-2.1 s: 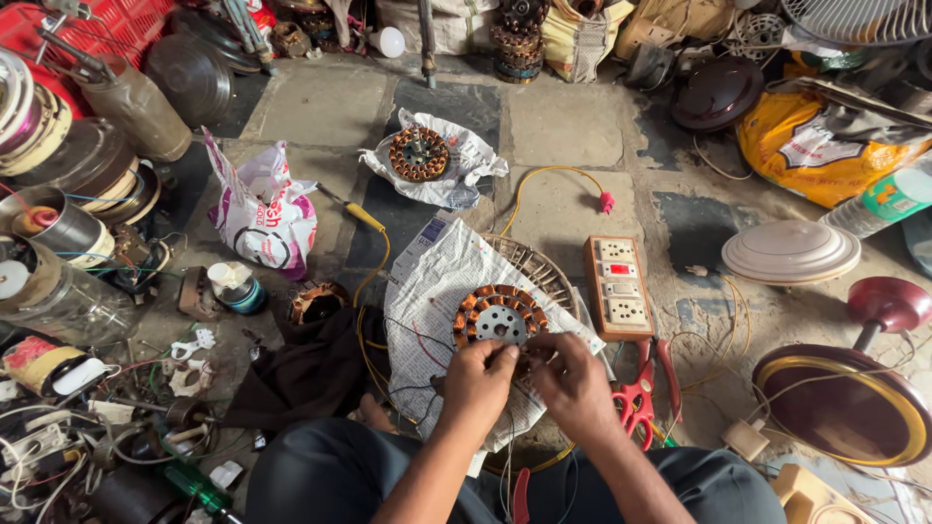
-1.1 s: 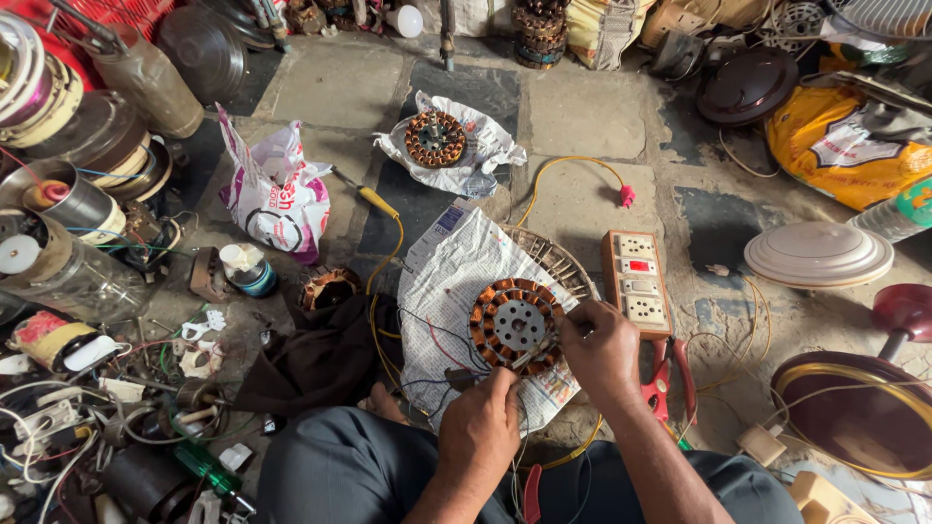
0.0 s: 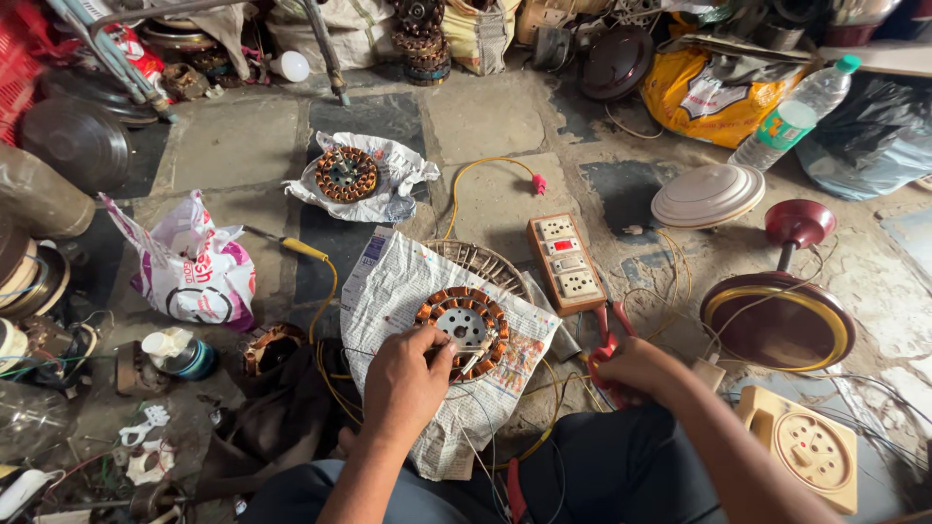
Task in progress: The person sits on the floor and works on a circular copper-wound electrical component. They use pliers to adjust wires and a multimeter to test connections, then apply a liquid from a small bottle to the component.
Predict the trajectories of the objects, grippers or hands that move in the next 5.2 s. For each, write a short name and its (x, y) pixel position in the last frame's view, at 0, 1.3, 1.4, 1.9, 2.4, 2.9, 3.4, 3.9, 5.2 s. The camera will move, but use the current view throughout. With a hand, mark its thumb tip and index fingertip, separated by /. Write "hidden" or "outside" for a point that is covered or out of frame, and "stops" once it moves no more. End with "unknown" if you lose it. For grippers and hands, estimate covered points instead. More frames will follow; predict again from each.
copper-wound fan stator with lead wires: (462, 332) (468, 313) (469, 314) (465, 311) (463, 315) (459, 312) (463, 312) stops
red-handled scissors: (607, 357) (571, 438) (574, 416) (557, 428) (509, 463) (509, 463) (509, 463) (514, 463) (514, 380)
left hand: (454, 345)/(442, 348) (474, 310)/(466, 312) (474, 311)/(468, 314) (479, 337)/(469, 312) (494, 372)/(482, 366) (485, 358)/(475, 358) (463, 317)/(448, 314) (479, 304)/(471, 307) (462, 317)/(466, 296)
right hand: (595, 374)/(603, 385) (568, 403)/(518, 415) (563, 408)/(525, 415) (531, 423)/(531, 410) (482, 331)/(488, 305) (479, 299)/(485, 295) (534, 409)/(544, 407) (548, 488)/(556, 482) (542, 372)/(503, 427)

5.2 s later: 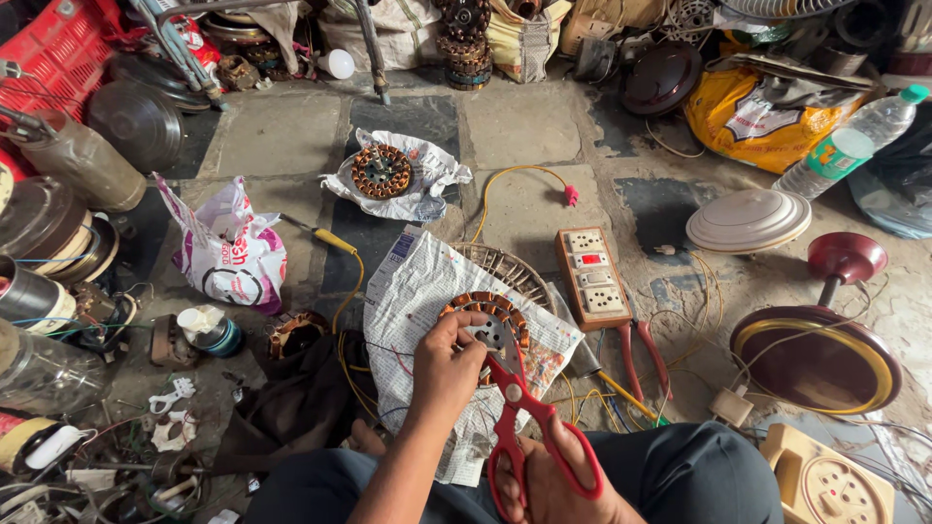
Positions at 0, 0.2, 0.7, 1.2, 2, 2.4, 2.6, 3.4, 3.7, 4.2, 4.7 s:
red-handled scissors: (526, 418) (514, 407) (583, 398) (603, 383) (604, 375) (607, 393) (609, 383) (504, 362) (511, 364) (508, 355) (505, 357)
left hand: (478, 344)/(485, 323) (476, 348)/(482, 331) (471, 401)/(475, 381) (468, 391)/(465, 377) (350, 387)/(344, 384) (390, 324)/(382, 301) (407, 300)/(386, 282) (417, 305)/(425, 299) stops
right hand: (556, 412)/(510, 466) (545, 406)/(498, 451) (579, 408)/(556, 419) (602, 372)/(591, 390) (604, 369)/(588, 379) (609, 401)/(591, 401) (601, 400)/(597, 390) (507, 393)/(520, 379) (514, 402)/(520, 389) (515, 387)/(538, 366) (509, 393)/(533, 366)

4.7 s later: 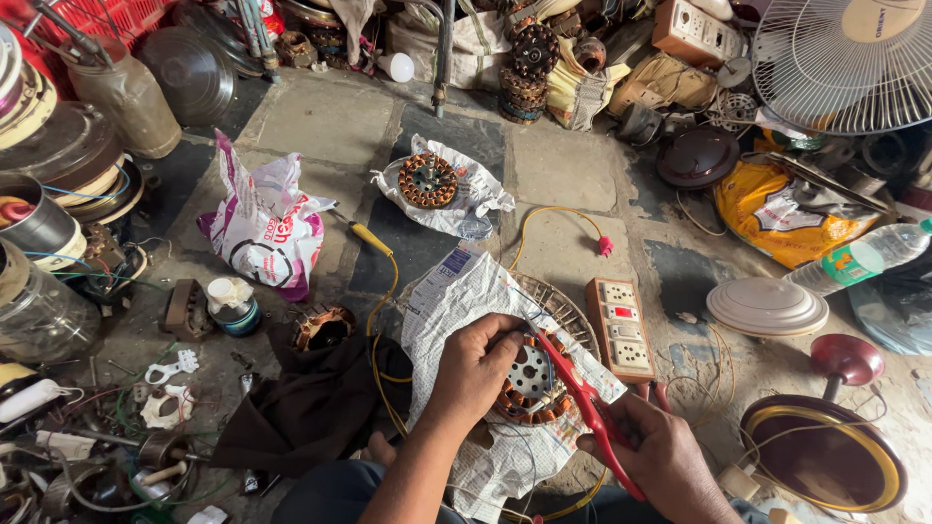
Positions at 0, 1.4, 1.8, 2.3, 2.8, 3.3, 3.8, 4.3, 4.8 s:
red-handled scissors: (585, 406) (629, 456) (609, 458) (612, 457) (606, 474) stops
small red-handled wire stripper: hidden hidden hidden hidden outside outside outside (599, 459) (576, 381)
left hand: (519, 338)/(529, 335) (514, 286)/(516, 278) (593, 243)/(582, 235) (518, 304)/(511, 302) outside (468, 402)/(458, 390) (481, 357)/(456, 355) (478, 356)/(464, 351) (484, 329)/(482, 325)
right hand: (584, 445)/(606, 420) (635, 439)/(606, 445) (623, 457)/(600, 455) (630, 477)/(614, 471) outside outside unknown

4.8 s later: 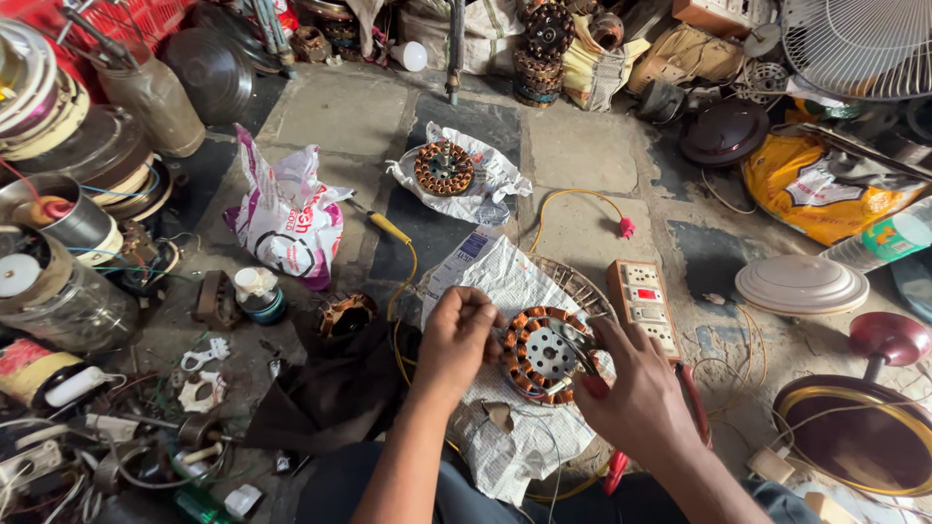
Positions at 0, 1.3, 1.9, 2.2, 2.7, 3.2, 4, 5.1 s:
small red-handled wire stripper: (581, 358) (540, 326) (685, 285) (575, 341) (537, 277) (546, 292) (534, 319) (680, 283)
left hand: (489, 310)/(486, 306) (506, 306)/(511, 307) (500, 305)/(497, 296) (491, 301)/(495, 299) (507, 308)/(504, 297) (493, 296)/(494, 297) (498, 298)/(504, 299) (492, 308)/(497, 312)
right hand: (582, 377)/(596, 318) (545, 344)/(555, 303) (657, 286)/(654, 273) (560, 344)/(581, 295) (512, 301)/(514, 278) (524, 309)/(543, 266) (536, 344)/(541, 275) (646, 288)/(633, 287)

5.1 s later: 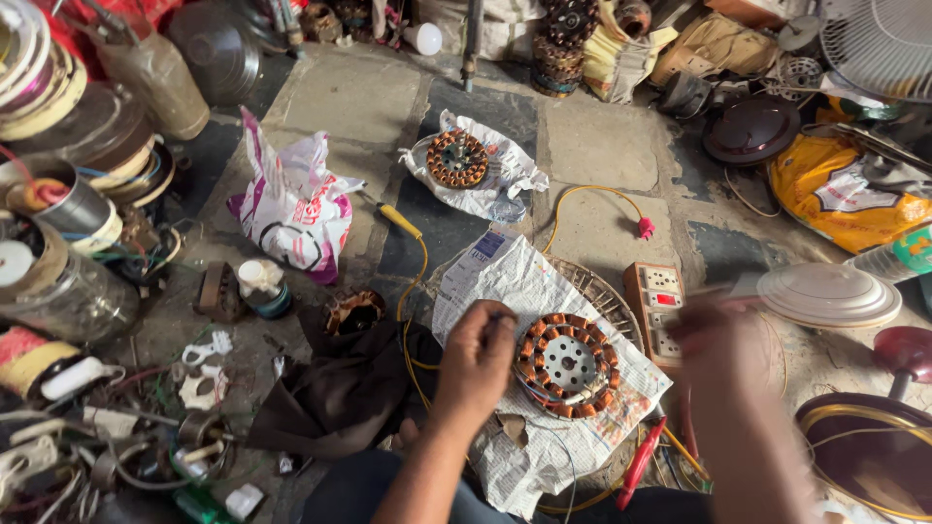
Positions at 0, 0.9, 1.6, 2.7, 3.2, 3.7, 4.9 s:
small red-handled wire stripper: (724, 303) hidden hidden hidden hidden outside outside
left hand: (518, 324)/(523, 328) (469, 337)/(461, 334) (503, 343)/(484, 341) (500, 339)/(490, 335) (448, 318)/(420, 312) (421, 356)/(405, 338) outside
right hand: (683, 305)/(668, 301) outside/(603, 513) (537, 341)/(545, 334) (521, 351)/(528, 339) (530, 337)/(543, 328) outside/(668, 509) outside/(610, 509)

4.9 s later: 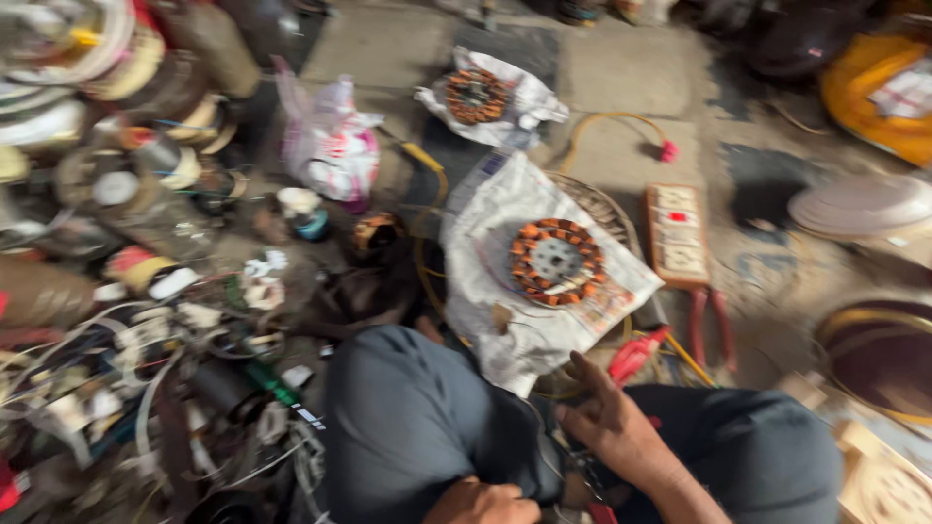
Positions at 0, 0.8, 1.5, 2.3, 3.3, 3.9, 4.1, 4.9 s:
yellow insulating sleeve strands: (428, 284) (428, 284) (428, 284) (416, 259) (407, 176) (420, 175) (425, 175) (440, 196)
black plug with thin cord: (755, 220) (755, 220) (755, 220) hidden (752, 205) (698, 233) (692, 234) (655, 194)
left hand: outside (490, 467)/(484, 463) (397, 293)/(396, 274) (421, 237)/(411, 227) (398, 214)/(393, 215) (412, 206)/(403, 205) (418, 200)/(415, 201) (438, 226)/(440, 223)
right hand: (563, 410)/(567, 369) (637, 431)/(622, 400) (679, 352)/(676, 334) (592, 392)/(589, 381) (735, 203)/(755, 190) (693, 249)/(696, 234) (698, 246)/(696, 236) (457, 270)/(453, 247)

